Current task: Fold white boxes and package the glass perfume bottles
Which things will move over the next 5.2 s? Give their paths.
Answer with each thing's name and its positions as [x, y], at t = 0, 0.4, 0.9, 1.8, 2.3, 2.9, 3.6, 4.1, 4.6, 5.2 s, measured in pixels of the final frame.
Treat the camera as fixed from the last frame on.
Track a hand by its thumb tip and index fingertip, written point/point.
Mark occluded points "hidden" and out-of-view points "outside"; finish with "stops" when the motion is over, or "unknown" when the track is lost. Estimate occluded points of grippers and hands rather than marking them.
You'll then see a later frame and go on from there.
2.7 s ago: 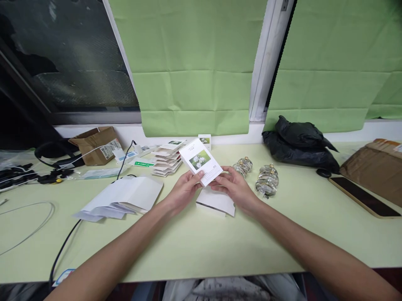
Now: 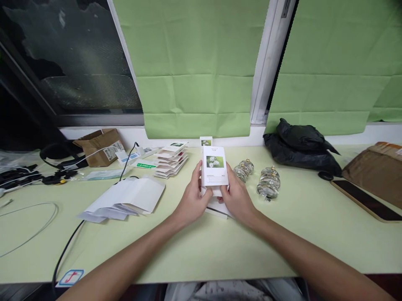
white perfume box with flower picture: [214, 166] [213, 168] [214, 170] [197, 153] [175, 144] [179, 144] stops
round glass perfume bottle: hidden hidden hidden hidden hidden hidden hidden hidden [211, 204] [200, 205]
left hand: [214, 187]/[203, 161] [208, 177]/[211, 167] [207, 174]/[208, 170] [190, 145]/[187, 146] [170, 141]/[167, 139] [188, 147]/[175, 142] [190, 144]/[177, 139] [187, 131]/[174, 125] [211, 219]/[215, 191] [201, 224]/[208, 194]

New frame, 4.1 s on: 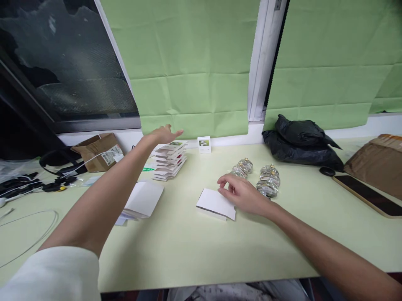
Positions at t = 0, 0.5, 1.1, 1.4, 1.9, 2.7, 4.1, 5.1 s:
white folded cardboard insert: [216, 204] [215, 205] [209, 203] [203, 200] [201, 197] [194, 200] [197, 195] [194, 188]
round glass perfume bottle: hidden [210, 206] [199, 207] [198, 208] [196, 209] [232, 205] [229, 193] [231, 191]
left hand: [184, 132]/[170, 127] [209, 221]/[213, 193] [200, 227]/[207, 195] [197, 220]/[199, 190] [190, 197]/[191, 182] [181, 198]/[194, 187] [195, 200]/[194, 186] [191, 197]/[189, 184]
right hand: [222, 189]/[219, 186] [231, 209]/[223, 193] [224, 179]/[221, 182] [218, 194]/[213, 190] [199, 224]/[197, 203] [239, 216]/[233, 197] [233, 202]/[223, 176] [230, 188]/[229, 172]

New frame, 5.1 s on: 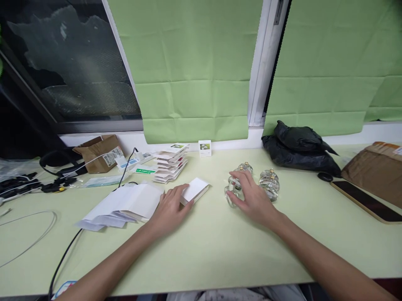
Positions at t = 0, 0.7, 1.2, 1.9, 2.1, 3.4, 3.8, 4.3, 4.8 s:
white folded cardboard insert: [195, 191] [194, 185] [198, 191] [180, 196] [151, 197] [145, 198] stops
left hand: [191, 200]/[190, 187] [192, 201]/[186, 179] [187, 201]/[184, 182] [176, 191]/[174, 184] [151, 189]/[146, 179] [161, 206]/[167, 200] [173, 200]/[179, 196] [208, 147]/[206, 136] [208, 147]/[204, 145]
right hand: [231, 192]/[229, 175] [211, 217]/[207, 211] [204, 197]/[208, 196] [200, 207]/[201, 202] [201, 210]/[201, 204] [201, 209]/[201, 207] [204, 219]/[203, 219] [246, 237]/[249, 238] [249, 236]/[250, 237]

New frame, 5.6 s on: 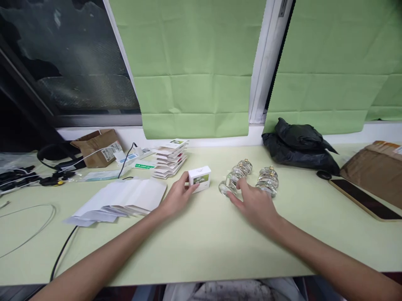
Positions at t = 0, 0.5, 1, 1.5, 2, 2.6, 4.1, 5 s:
white perfume box with flower picture: [200, 178] [204, 198] [206, 201] [205, 199] [202, 205] [189, 212] [196, 174] [196, 175]
white folded cardboard insert: hidden hidden hidden hidden hidden [225, 215] [218, 221] [218, 221]
left hand: [197, 184]/[195, 180] [195, 202]/[203, 194] [197, 204]/[205, 195] [195, 200]/[202, 192] [199, 200]/[207, 189] [193, 201]/[198, 200] [195, 177]/[202, 174] [196, 181]/[201, 174]
right hand: [231, 193]/[238, 192] [215, 202]/[213, 193] [218, 204]/[216, 197] [220, 201]/[210, 196] [219, 203]/[217, 205] [232, 209]/[238, 217] [212, 189]/[214, 185] [214, 188]/[217, 177]

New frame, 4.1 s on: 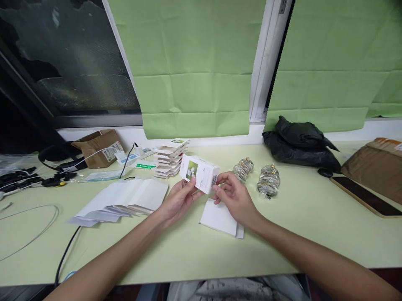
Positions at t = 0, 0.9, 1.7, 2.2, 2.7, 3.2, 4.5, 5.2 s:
white perfume box with flower picture: [199, 173] [198, 174] [198, 173] [203, 176] [207, 166] [208, 165] [206, 183] [185, 139]
left hand: [197, 176]/[204, 173] [198, 180]/[203, 173] [194, 177]/[199, 174] [195, 178]/[197, 175] [201, 185]/[189, 165] [195, 182]/[194, 165] [200, 188]/[205, 178] [187, 136]/[180, 132]
right hand: [215, 187]/[216, 184] [217, 187]/[220, 175] [221, 190]/[222, 176] [219, 188]/[218, 181] [218, 184]/[217, 168] [219, 185]/[216, 170] [214, 187]/[209, 183] [205, 166]/[206, 162]

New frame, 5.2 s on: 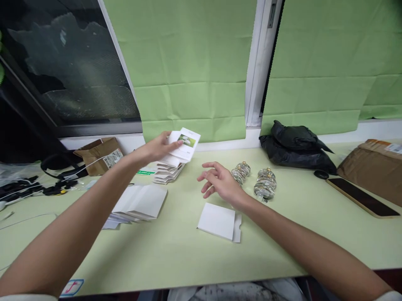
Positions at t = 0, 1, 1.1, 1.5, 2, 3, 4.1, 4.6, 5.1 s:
white perfume box with flower picture: [176, 148] [176, 148] [176, 148] [176, 148] [203, 176] [206, 172] [212, 170] [212, 171] [206, 171]
white perfume box with flower picture: [182, 145] [182, 160] [184, 160] [186, 159] [192, 162] [178, 141] [198, 170] [198, 170] [190, 167]
stack of flattened white boxes: [168, 171] [168, 171] [168, 171] [170, 172] [177, 171] [178, 170] [175, 169] [175, 169] [182, 171]
left hand: [184, 142]/[178, 138] [182, 157]/[182, 154] [184, 157]/[183, 153] [188, 154]/[179, 149] [195, 158]/[185, 156] [179, 140]/[178, 145] [213, 161]/[204, 166] [204, 168]/[203, 164] [174, 158]/[167, 160]
right hand: [201, 171]/[202, 167] [216, 193]/[211, 186] [213, 193]/[208, 190] [214, 166]/[213, 171] [208, 177]/[208, 170] [212, 184]/[210, 161] [209, 157]/[212, 164] [211, 167]/[214, 166] [201, 171]/[212, 167]

